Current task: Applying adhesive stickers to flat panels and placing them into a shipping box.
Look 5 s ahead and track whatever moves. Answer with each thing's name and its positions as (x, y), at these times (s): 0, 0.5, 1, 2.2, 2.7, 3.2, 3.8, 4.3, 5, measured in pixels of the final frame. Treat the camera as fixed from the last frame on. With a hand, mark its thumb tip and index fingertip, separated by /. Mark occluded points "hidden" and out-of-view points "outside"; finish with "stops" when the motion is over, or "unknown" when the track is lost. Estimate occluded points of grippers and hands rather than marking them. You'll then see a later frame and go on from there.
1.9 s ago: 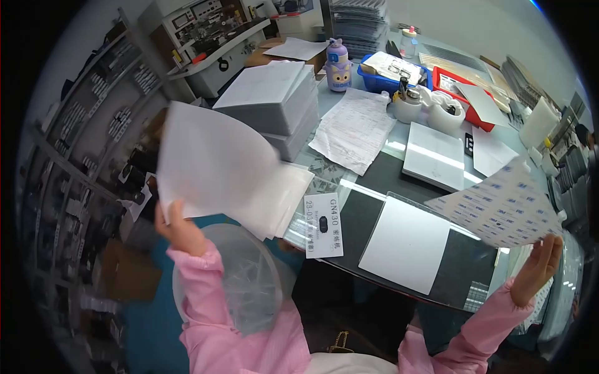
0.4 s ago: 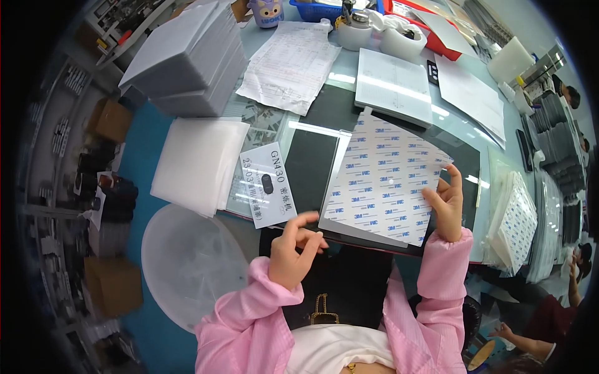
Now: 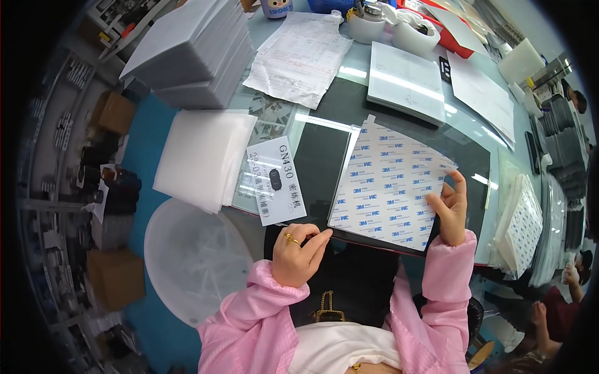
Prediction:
right hand: (428, 196)/(443, 169) (427, 197)/(442, 170) (426, 196)/(442, 170) (426, 199)/(443, 170) (423, 200)/(442, 171) (419, 203)/(439, 173) (415, 204)/(438, 176) (415, 204)/(438, 175) (424, 199)/(440, 176)

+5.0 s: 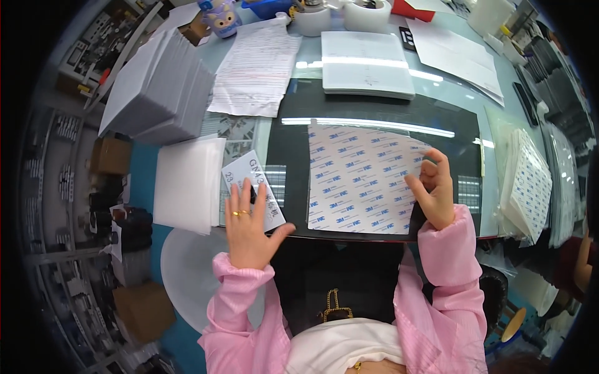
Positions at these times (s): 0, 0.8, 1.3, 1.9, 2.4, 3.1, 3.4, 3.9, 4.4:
blue-printed 3M adhesive sheet: (363, 180) (361, 178) (365, 165) (365, 172) (365, 172) (365, 172) (365, 172) (365, 172) (364, 182)
white GN430 scraper card: (253, 192) (288, 245) (340, 206) (382, 147) (396, 203) (258, 183) (357, 211) (261, 186) (261, 185)
left hand: (288, 226)/(262, 187) (294, 255)/(304, 248) (348, 218)/(360, 205) (380, 152)/(390, 156) (395, 216)/(395, 217) (267, 190)/(267, 192) (363, 212)/(362, 213) (270, 215)/(272, 189) (382, 246)/(396, 220)
right hand: (409, 180)/(421, 152) (412, 176)/(420, 150) (421, 167)/(420, 148) (449, 145)/(456, 125) (442, 142)/(451, 123) (448, 144)/(456, 125) (449, 145)/(454, 127) (415, 128)/(416, 126) (412, 132)/(416, 138)

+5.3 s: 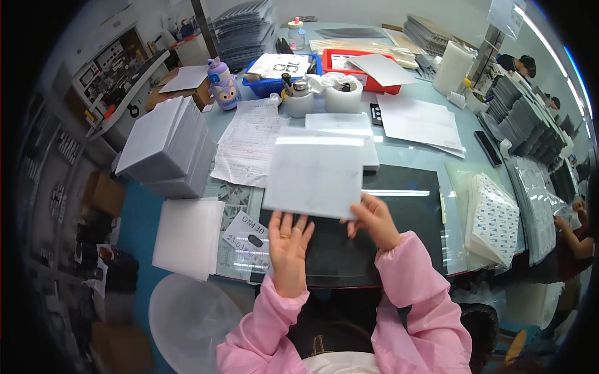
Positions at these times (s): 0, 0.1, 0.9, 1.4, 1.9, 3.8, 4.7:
square panel with crosshair scale: (314, 174) (341, 147) (342, 138) (339, 139) (339, 139) hidden hidden
square panel with crosshair scale: (150, 134) (150, 134) (150, 134) (150, 134) (153, 128) (345, 136) (345, 140)
left hand: (298, 227)/(280, 207) (317, 240)/(294, 214) (336, 256)/(335, 239) (170, 164)/(171, 154) (164, 145)/(161, 140) (329, 163)/(337, 147) (328, 164)/(334, 151)
right hand: (353, 204)/(344, 199) (370, 179)/(364, 172) (367, 164)/(373, 148) (389, 177)/(386, 172) (382, 189)/(379, 186) (392, 169)/(393, 163) (377, 170)/(380, 158)

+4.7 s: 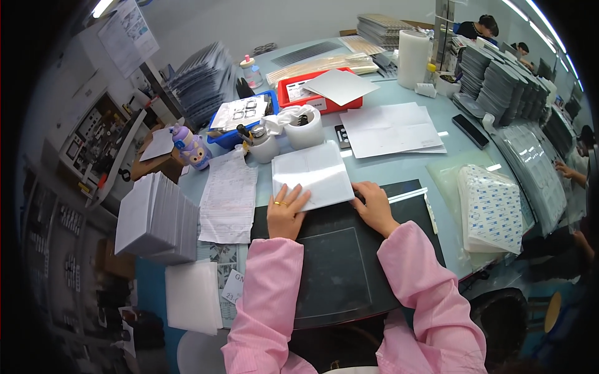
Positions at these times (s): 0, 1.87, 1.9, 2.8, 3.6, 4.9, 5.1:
square panel with crosshair scale: (134, 212) (129, 218) (128, 220) (134, 234) (336, 277) (312, 240) (302, 260)
left hand: (300, 206)/(302, 192) (144, 233)/(142, 229) (144, 233)/(143, 229) (152, 250)/(157, 232) (311, 315)/(302, 292) (336, 330)/(315, 288) (323, 301)/(316, 287)
right hand: (351, 198)/(351, 185) (359, 193)/(358, 188) (359, 194)/(358, 189) (366, 204)/(362, 203) (353, 212)/(357, 230) (349, 248)/(339, 240) (338, 269)/(329, 261)

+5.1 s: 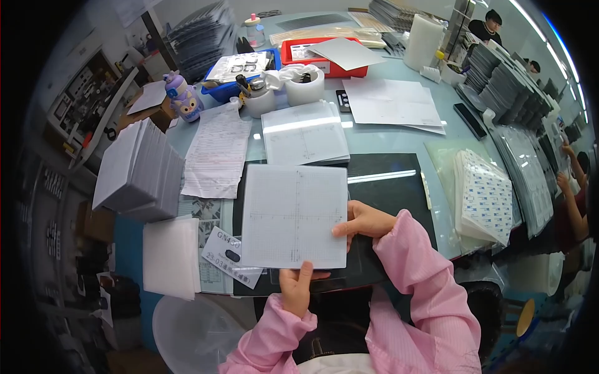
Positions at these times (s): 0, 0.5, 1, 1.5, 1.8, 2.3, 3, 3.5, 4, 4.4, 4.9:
square panel with crosshair scale: (296, 216) (305, 214) (337, 251) (326, 232) (327, 234) (330, 236) (344, 222) (350, 244) (283, 196) (330, 220) (338, 225)
left hand: (313, 264)/(306, 248) (289, 272)/(307, 271) (274, 270)/(290, 272) (294, 273)/(288, 247) (294, 273)/(291, 249) (296, 273)/(296, 251) (288, 265)/(299, 270) (302, 268)/(311, 269) (286, 253)/(292, 247) (294, 271)/(306, 264) (285, 275)/(294, 276)
right hand: (333, 229)/(322, 221) (344, 197)/(332, 197) (356, 196)/(336, 201) (359, 175)/(349, 182) (361, 174)/(352, 184) (354, 175)/(354, 189) (365, 167)/(371, 182) (353, 182)/(363, 195) (378, 165)/(340, 180) (361, 175)/(354, 181) (361, 174)/(357, 182)

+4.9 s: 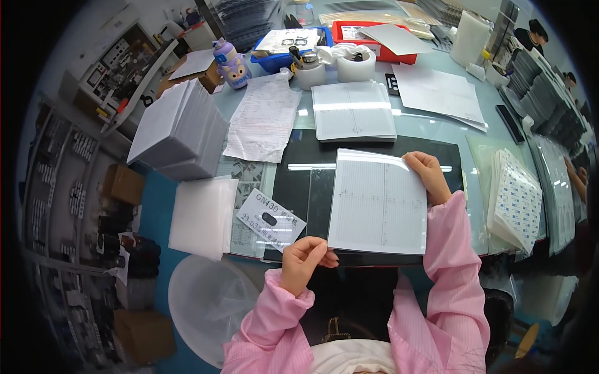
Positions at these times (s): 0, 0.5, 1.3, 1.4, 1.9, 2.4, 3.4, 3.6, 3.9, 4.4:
square panel with crosshair scale: (379, 201) (394, 204) (360, 200) (361, 183) (318, 221) (436, 101) (358, 213) (343, 237) (340, 227) (337, 226)
left hand: (320, 243)/(329, 246) (368, 251)/(375, 245) (374, 218)/(380, 222) (386, 208)/(389, 214) (394, 221)/(386, 230) (157, 325)/(159, 317) (224, 279)/(230, 273) (301, 260)/(311, 252) (311, 258)/(312, 246) (312, 261)/(313, 254)
right hand: (406, 155)/(400, 163) (402, 157)/(396, 167) (416, 173)/(394, 160) (410, 216)/(384, 174) (343, 146)/(370, 161) (468, 78)/(461, 95) (392, 144)/(393, 174) (367, 162)/(372, 190) (369, 181)/(369, 190) (370, 189)/(367, 190)

